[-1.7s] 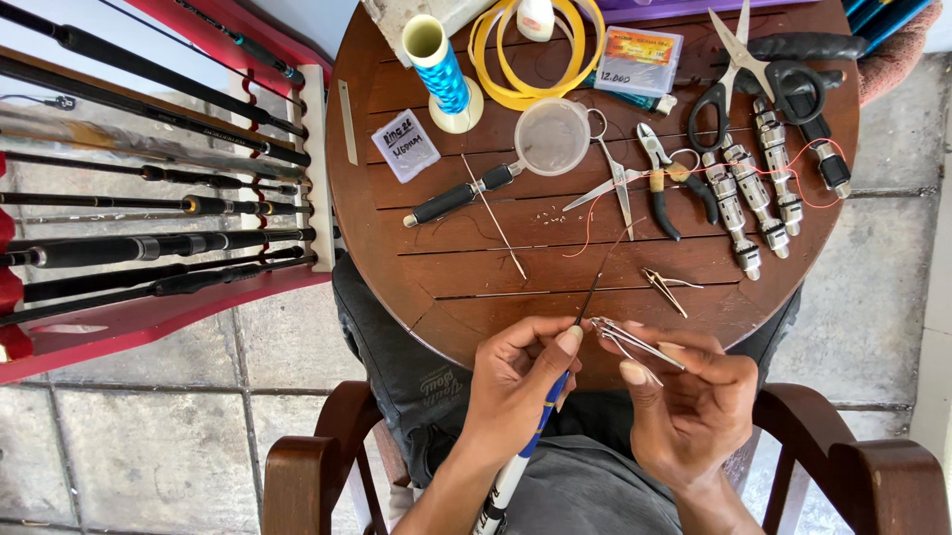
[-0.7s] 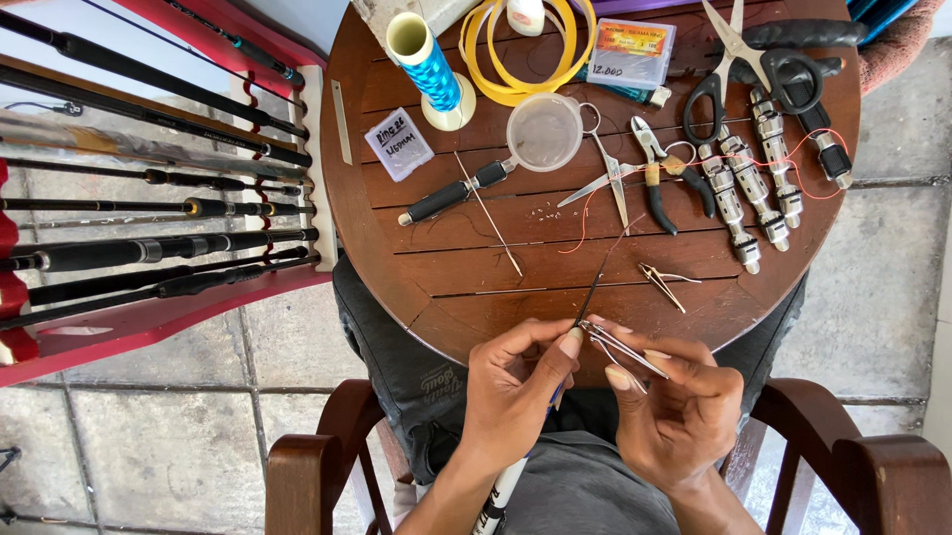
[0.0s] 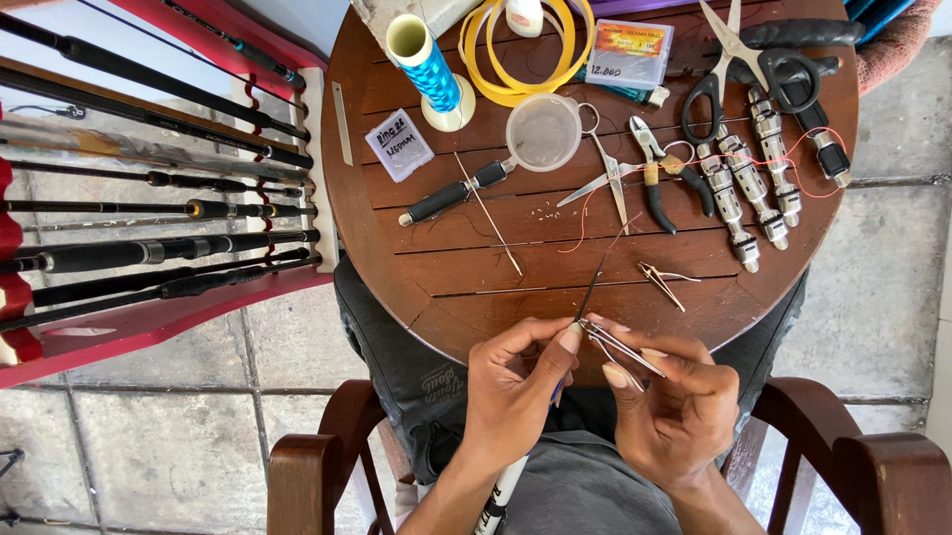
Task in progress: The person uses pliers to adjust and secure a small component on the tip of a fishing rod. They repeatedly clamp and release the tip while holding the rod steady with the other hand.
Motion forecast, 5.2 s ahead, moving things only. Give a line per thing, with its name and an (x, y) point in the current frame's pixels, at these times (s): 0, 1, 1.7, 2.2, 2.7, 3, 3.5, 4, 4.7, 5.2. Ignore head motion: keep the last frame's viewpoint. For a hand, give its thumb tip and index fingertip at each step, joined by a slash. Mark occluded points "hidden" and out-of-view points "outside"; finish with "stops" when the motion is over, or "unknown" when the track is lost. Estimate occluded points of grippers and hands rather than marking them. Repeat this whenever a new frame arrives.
left hand: (574, 335)/(582, 330) (575, 332)/(585, 330) (576, 334)/(586, 332) (571, 328)/(585, 326) (570, 327)/(586, 322) (571, 328)/(587, 325) (573, 336)/(582, 322) (547, 312)/(586, 302) (562, 316)/(584, 326) (577, 336)/(595, 330)
right hand: (611, 376)/(656, 367) (610, 373)/(656, 363) (612, 370)/(656, 363) (633, 379)/(686, 366) (630, 381)/(683, 367) (628, 380)/(680, 366) (627, 383)/(681, 361) (598, 339)/(584, 332) (602, 271)/(599, 286) (623, 237)/(618, 251)

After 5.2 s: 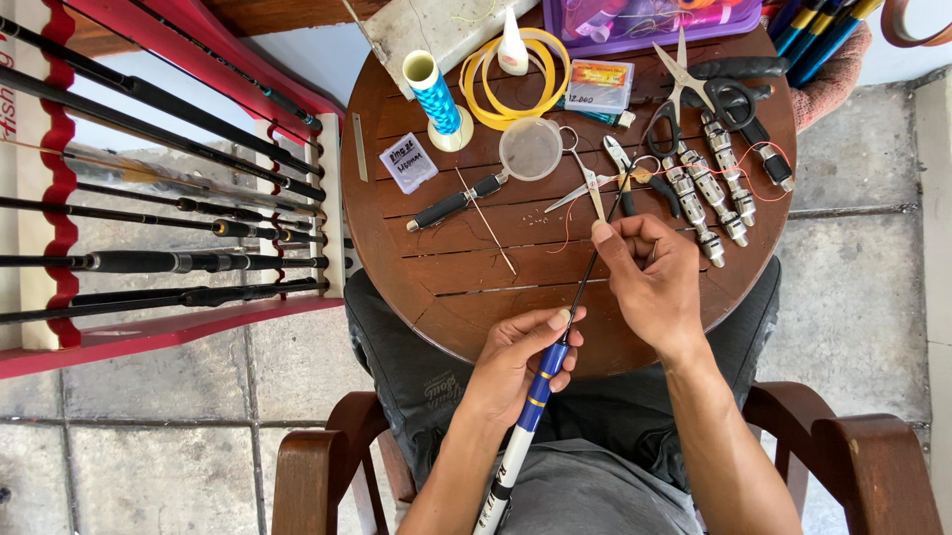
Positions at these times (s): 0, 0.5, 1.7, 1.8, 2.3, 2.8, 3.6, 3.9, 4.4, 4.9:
blue and white telescopic fishing rod: (541, 383) (538, 380) (563, 392) (566, 392) (563, 397) (535, 380) stops
left hand: (565, 319)/(582, 315) (567, 318)/(580, 304) (595, 336)/(603, 318) (598, 337)/(601, 327) (597, 339)/(611, 316) (561, 315)/(572, 301) (558, 314)/(560, 281) stops
right hand: (599, 225)/(596, 239) (588, 240)/(585, 258) (707, 88)/(708, 112) (719, 72)/(722, 101) (694, 113)/(692, 138) (575, 260)/(572, 271) (590, 222)/(582, 229) (589, 221)/(580, 227) (594, 226)/(583, 231) (594, 228)/(582, 232)

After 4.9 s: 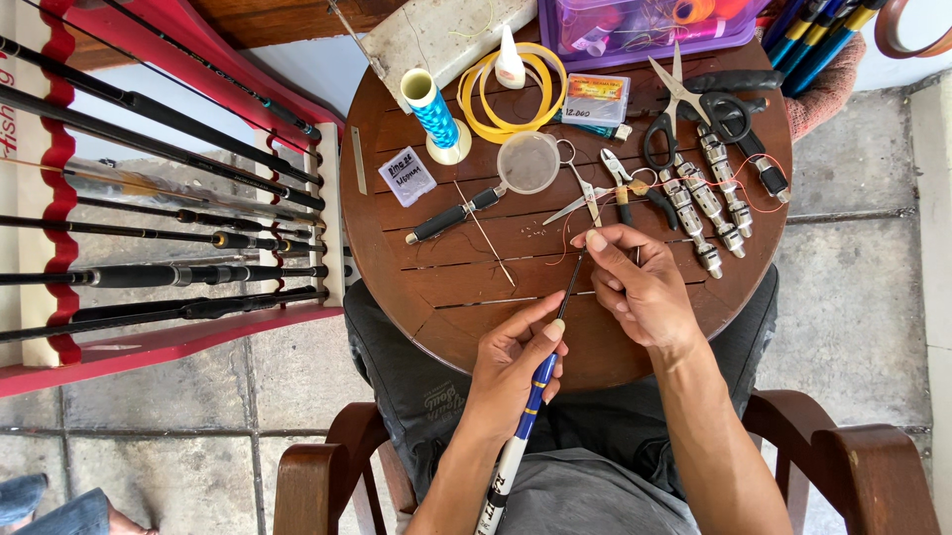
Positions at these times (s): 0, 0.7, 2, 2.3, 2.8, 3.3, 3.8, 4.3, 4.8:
blue and white telescopic fishing rod: (537, 391) (537, 394) (496, 380) (487, 377) stops
silver nail clippers: hidden hidden (599, 278) (582, 268) (551, 239) stops
left hand: (559, 328)/(564, 293) (561, 329)/(566, 309) (517, 304)/(526, 288) (505, 301)/(515, 285) stops
right hand: (592, 240)/(581, 244) (588, 257)/(575, 262) (588, 281)/(585, 284) (575, 265)/(584, 244) (548, 256)/(569, 231) (540, 249)/(560, 232) stops

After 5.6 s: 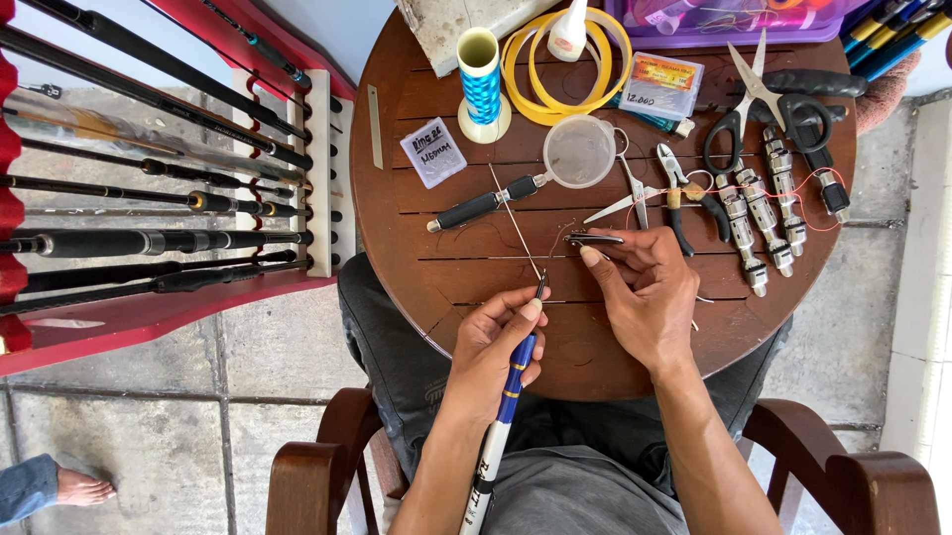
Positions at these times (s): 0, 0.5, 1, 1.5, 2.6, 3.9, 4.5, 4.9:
blue and white telescopic fishing rod: (513, 383) (513, 384) (510, 385) (509, 385) (510, 386) (569, 412) (576, 422) (577, 421)
silver nail clippers: (595, 241) (595, 242) (620, 223) (620, 187) (615, 189) (688, 317) (663, 359) (656, 357)
left hand: (539, 308)/(549, 291) (539, 308)/(549, 291) (535, 308)/(545, 291) (534, 308)/(544, 291) (534, 309)/(544, 292) (603, 338)/(606, 338) (612, 347)/(613, 341) (611, 346)/(612, 345)
right hand: (587, 252)/(611, 238) (590, 253)/(613, 241) (613, 234)/(642, 224) (609, 198)/(640, 198) (605, 198)/(634, 196) (685, 337)/(727, 348) (658, 381)/(705, 385) (651, 382)/(699, 391)

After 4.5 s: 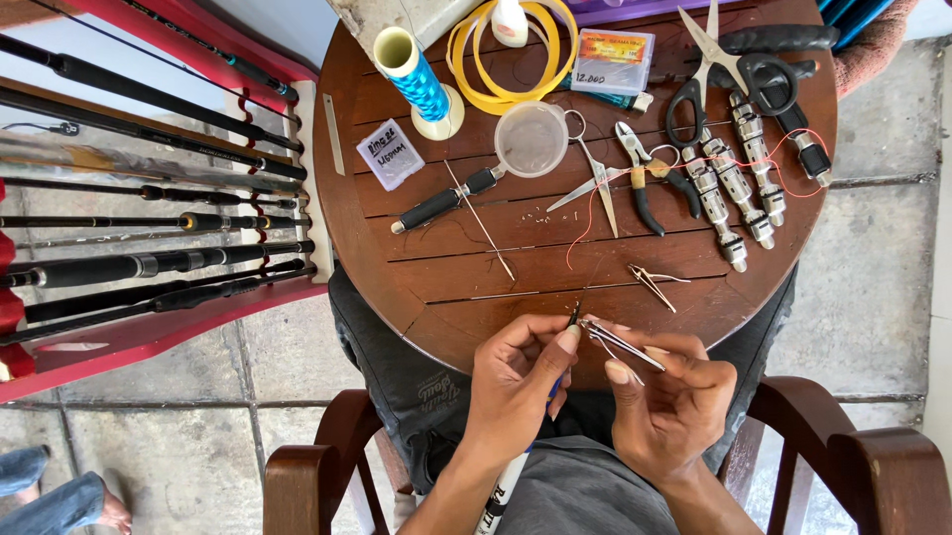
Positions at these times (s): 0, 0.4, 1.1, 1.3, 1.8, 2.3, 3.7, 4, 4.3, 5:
right hand: (617, 368)/(665, 369) (610, 369)/(660, 376) (608, 374)/(648, 369) (608, 372)/(649, 371) (605, 370)/(647, 372) (602, 374)/(646, 370) (615, 379)/(662, 368) (618, 378)/(669, 366) stops

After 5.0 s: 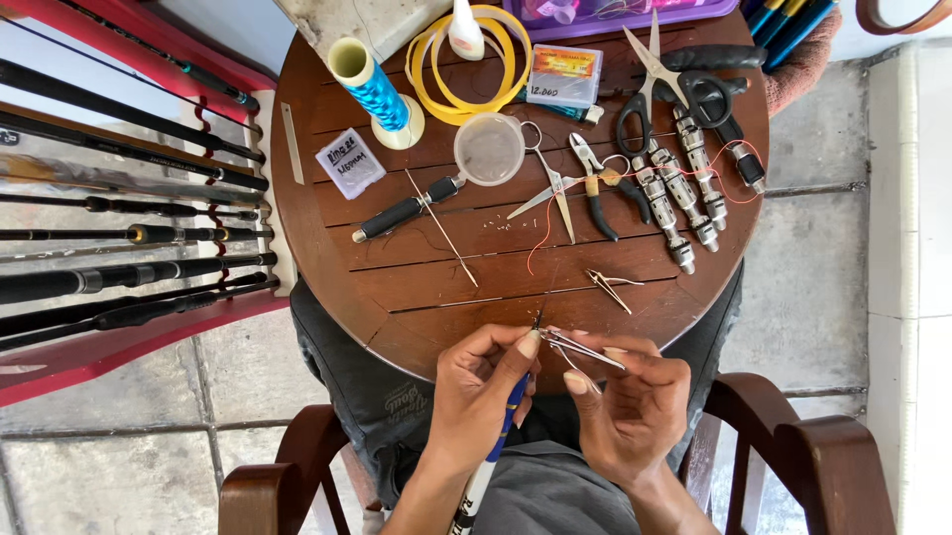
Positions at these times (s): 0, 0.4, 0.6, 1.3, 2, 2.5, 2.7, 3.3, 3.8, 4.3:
blue and white telescopic fishing rod: (506, 424) (506, 421) (507, 420) (502, 423) (504, 423) (502, 414) (501, 412) (476, 400) (453, 392) (452, 390)
silver nail clippers: (582, 351) (580, 350) (580, 348) (579, 351) (593, 348) (581, 327) (576, 319) (565, 298) (521, 228) (513, 233)
left hand: (531, 341)/(540, 348) (533, 340)/(542, 345) (532, 340)/(542, 344) (530, 342)/(540, 344) (530, 344)/(538, 337) (502, 321)/(541, 308) (508, 331)/(534, 300) (498, 326)/(500, 311) (472, 319)/(478, 301) (471, 318)/(475, 298)
right hand: (574, 380)/(623, 368) (575, 378)/(620, 364) (575, 378)/(621, 365) (572, 379)/(621, 366) (587, 378)/(632, 357) (544, 341)/(535, 338) (528, 337)/(526, 346) (550, 315)/(544, 290) (517, 245)/(558, 205) (509, 252)/(529, 229)

